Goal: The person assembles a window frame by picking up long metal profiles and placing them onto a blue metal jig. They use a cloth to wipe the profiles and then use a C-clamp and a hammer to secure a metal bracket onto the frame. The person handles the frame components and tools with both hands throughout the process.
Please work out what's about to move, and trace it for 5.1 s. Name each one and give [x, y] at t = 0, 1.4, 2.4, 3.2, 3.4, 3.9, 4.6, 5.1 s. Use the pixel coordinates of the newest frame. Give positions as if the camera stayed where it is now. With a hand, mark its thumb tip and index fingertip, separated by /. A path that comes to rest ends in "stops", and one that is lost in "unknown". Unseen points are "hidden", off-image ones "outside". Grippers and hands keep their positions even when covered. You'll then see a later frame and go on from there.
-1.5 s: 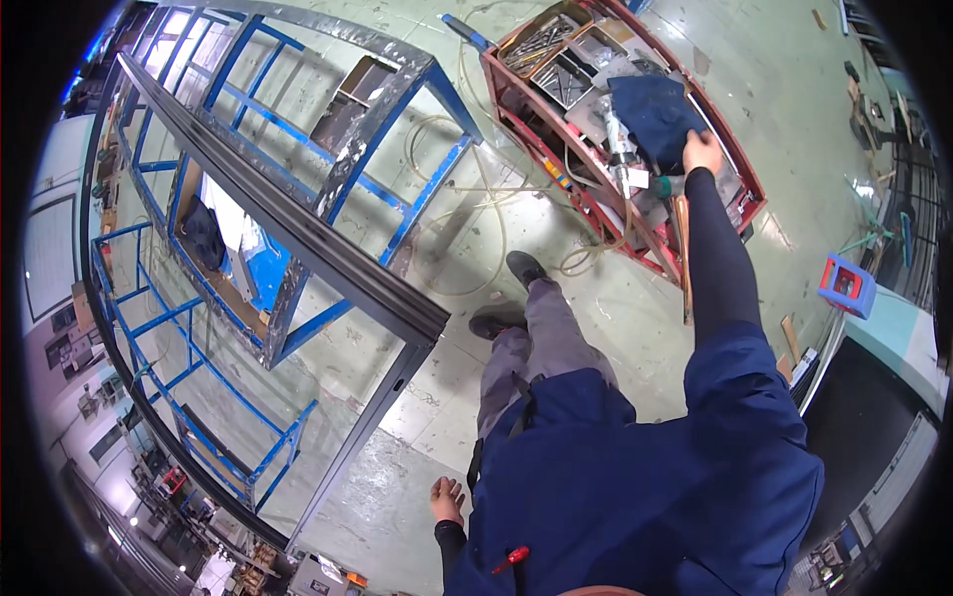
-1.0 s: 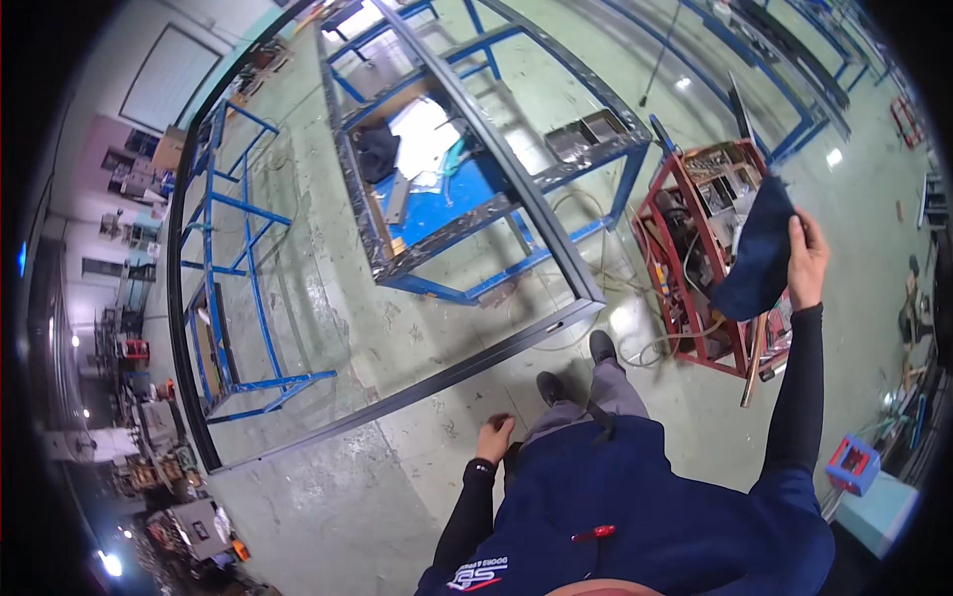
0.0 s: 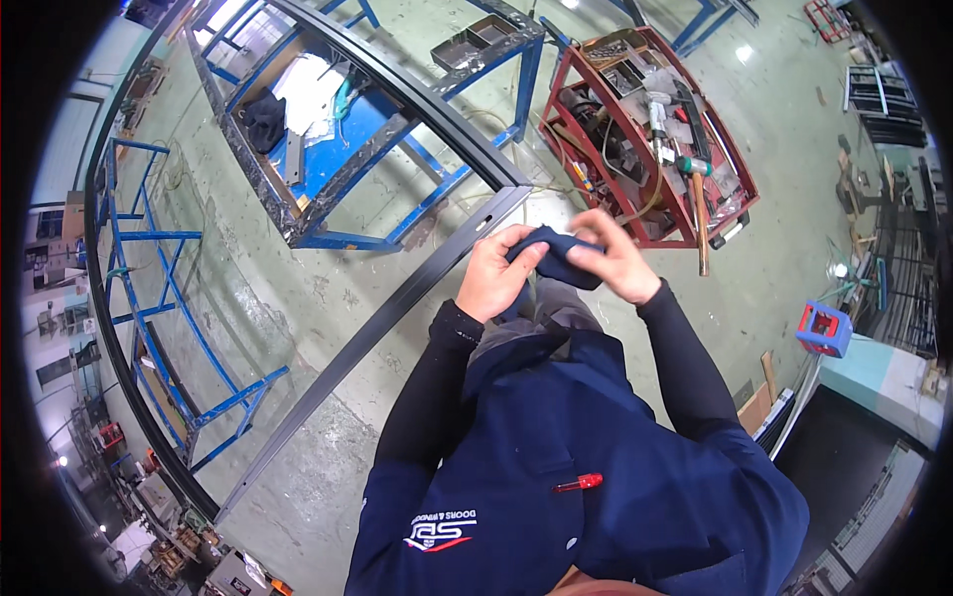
dark blue cloth: [554, 256] [538, 199] [528, 196] [583, 197] [640, 181] [702, 152] [770, 151] [770, 151]
green-tipped mallet with wooden handle: [698, 206] [698, 206] [698, 206] [698, 206] [698, 206] [698, 206] [698, 206] [725, 215]
left hand: [541, 246]/[539, 239] [463, 263]/[445, 246] [458, 264]/[442, 246] [463, 257]/[435, 235] [546, 267]/[536, 250] [696, 178]/[685, 145] [669, 165]/[652, 160] [636, 155]/[619, 154]
right hand: [574, 253]/[572, 250] [542, 191]/[533, 195] [517, 213]/[514, 205] [594, 202]/[589, 197] [640, 182]/[635, 173] [688, 189]/[685, 193] [723, 214]/[736, 210] [715, 221]/[718, 217]

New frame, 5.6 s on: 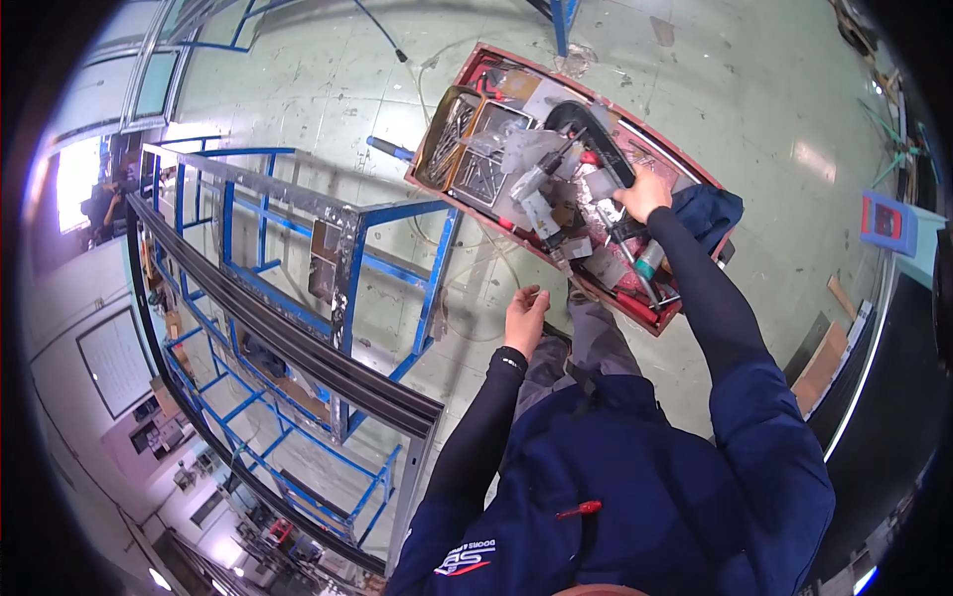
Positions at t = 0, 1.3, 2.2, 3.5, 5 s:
large black C-clamp: [603, 149] [570, 245] [697, 262] [484, 441] [638, 235]
square grayish pad: hidden hidden hidden [471, 375] [463, 408]
left hand: [545, 292]/[538, 287] [610, 264]/[590, 230] [650, 220]/[638, 220] [476, 393]/[468, 386] [455, 413]/[451, 401]
right hand: [617, 193]/[626, 174] [639, 257]/[641, 234] [693, 261]/[690, 234] [484, 417]/[483, 404] [600, 246]/[610, 232]

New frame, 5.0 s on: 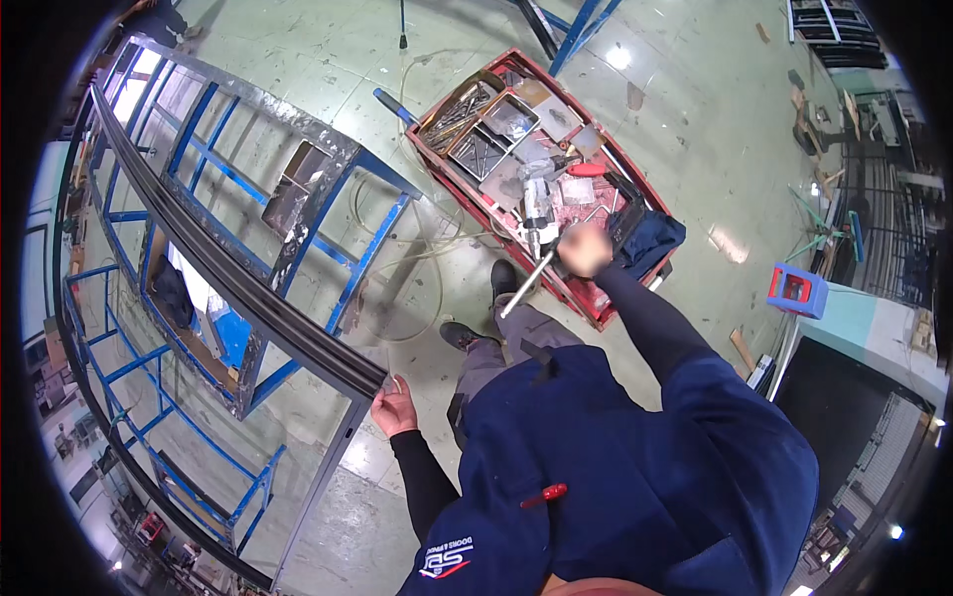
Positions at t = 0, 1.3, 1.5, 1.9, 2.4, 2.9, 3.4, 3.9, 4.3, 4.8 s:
large black C-clamp: [603, 238] [584, 276] [584, 276] [584, 276] [584, 276] [584, 276] [584, 276] [584, 276] [564, 261] [578, 361]
square tan and gray pad: hidden [428, 314] [344, 393] [347, 375] [340, 386] [360, 397] [360, 405] [355, 399] stops
square grayish pad: [390, 387] [401, 364] [403, 359] [403, 347] [404, 349] [398, 347] [393, 345] [388, 343] [383, 346] hidden
left hand: [382, 390]/[377, 378] [393, 371]/[391, 364] [399, 362]/[394, 357] [401, 359]/[395, 355] [399, 361]/[394, 357] [394, 366]/[393, 361] [389, 371]/[385, 354] [370, 382]/[376, 367] [368, 387]/[372, 374] [383, 373]/[382, 356]
right hand: [565, 243]/[574, 235] [454, 323]/[442, 287] [364, 381]/[340, 381] [375, 358]/[348, 371] [370, 373]/[338, 376] [372, 374]/[355, 382] [368, 389]/[362, 393] [582, 200]/[582, 187] [570, 258]/[569, 229] [635, 245]/[619, 222]

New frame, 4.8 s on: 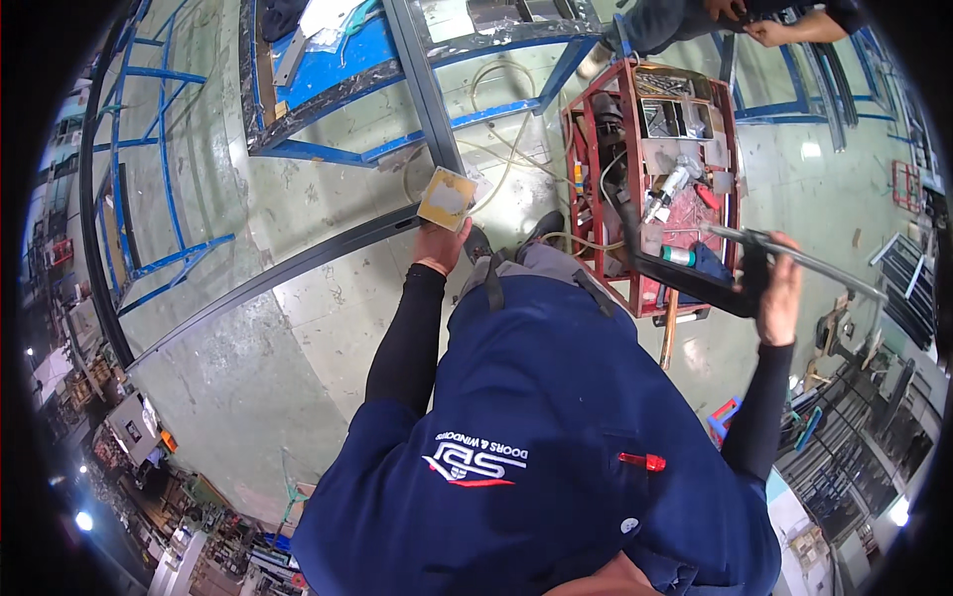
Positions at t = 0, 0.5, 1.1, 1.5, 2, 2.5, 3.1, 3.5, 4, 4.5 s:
large black C-clamp: [737, 286] [530, 250] [486, 228] [466, 185] [462, 180] [464, 180] [463, 179] [439, 183] [448, 185] [456, 170]
left hand: [437, 211]/[447, 196] [455, 210]/[453, 196] [459, 209]/[458, 190] [458, 208]/[457, 186] [459, 207]/[458, 186] [457, 210]/[459, 187] [451, 237]/[450, 239] [470, 217]/[428, 124] [415, 236]/[455, 143] [387, 121]/[480, 233]
right hand: [779, 252]/[769, 234] [539, 231]/[539, 213] [488, 222]/[484, 193] [452, 207]/[459, 177] [444, 210]/[456, 184] [452, 208]/[456, 182] [447, 210]/[448, 183] [451, 216]/[449, 187] stops

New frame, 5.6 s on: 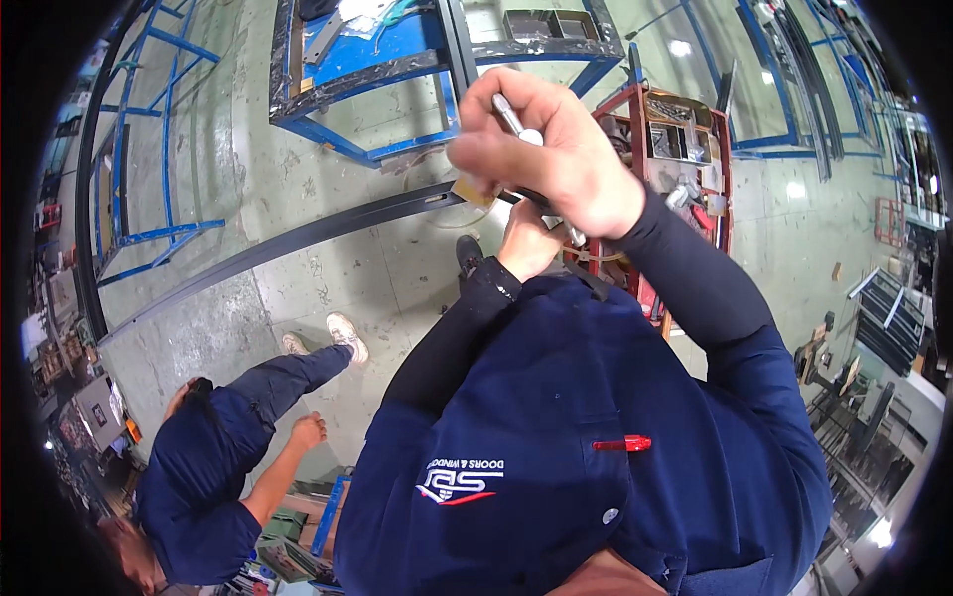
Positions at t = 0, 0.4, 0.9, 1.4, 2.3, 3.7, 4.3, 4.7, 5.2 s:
green-tipped mallet with wooden handle: [666, 319] [666, 319] [666, 319] [666, 319] [655, 324] [473, 292] [455, 245] [516, 323] [616, 241]
large black C-clamp: [529, 186] [516, 167] [512, 171] [471, 163] [513, 182] stops
left hand: [576, 225]/[571, 212] [583, 226]/[572, 205] [575, 229]/[570, 203] [575, 229]/[572, 196] [425, 100]/[428, 87] [472, 123]/[475, 91] [469, 110]/[473, 87] [470, 139]/[504, 101] [424, 231]/[404, 182]
right hand: [474, 133]/[463, 126] [547, 208]/[507, 108] [525, 234]/[510, 157] [454, 205]/[507, 127] [627, 332]/[627, 340] [452, 277]/[432, 270] [429, 229]/[418, 229] [504, 310]/[496, 315] [612, 245]/[601, 242]

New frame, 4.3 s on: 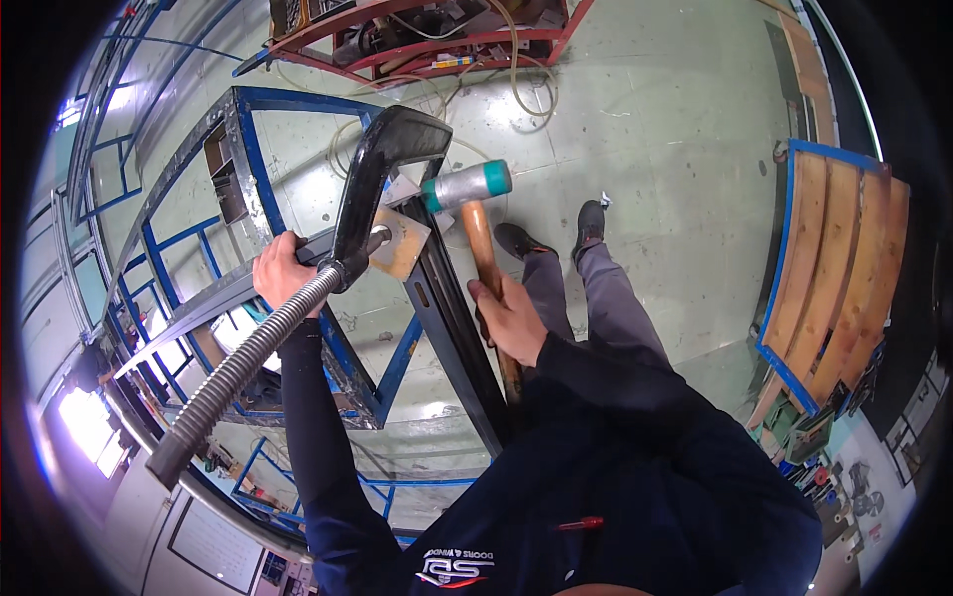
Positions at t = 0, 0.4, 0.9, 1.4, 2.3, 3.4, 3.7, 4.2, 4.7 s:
green-tipped mallet with wooden handle: [485, 265] [605, 171] [461, 30] [373, 85] [281, 131] outside [357, 48] [334, 115] outside
left hand: [327, 249]/[299, 253] [356, 244]/[298, 221] [476, 295]/[415, 324] [452, 257]/[434, 297] [424, 222]/[417, 277] [426, 202]/[403, 272] [418, 199]/[400, 265] [417, 198]/[398, 261] [431, 197]/[400, 257]
right hand: [477, 279]/[480, 287] [583, 190]/[592, 198] [448, 33]/[454, 46] [341, 122]/[365, 125] [277, 183]/[297, 177] outside [310, 82]/[338, 94] [296, 171]/[321, 171] outside

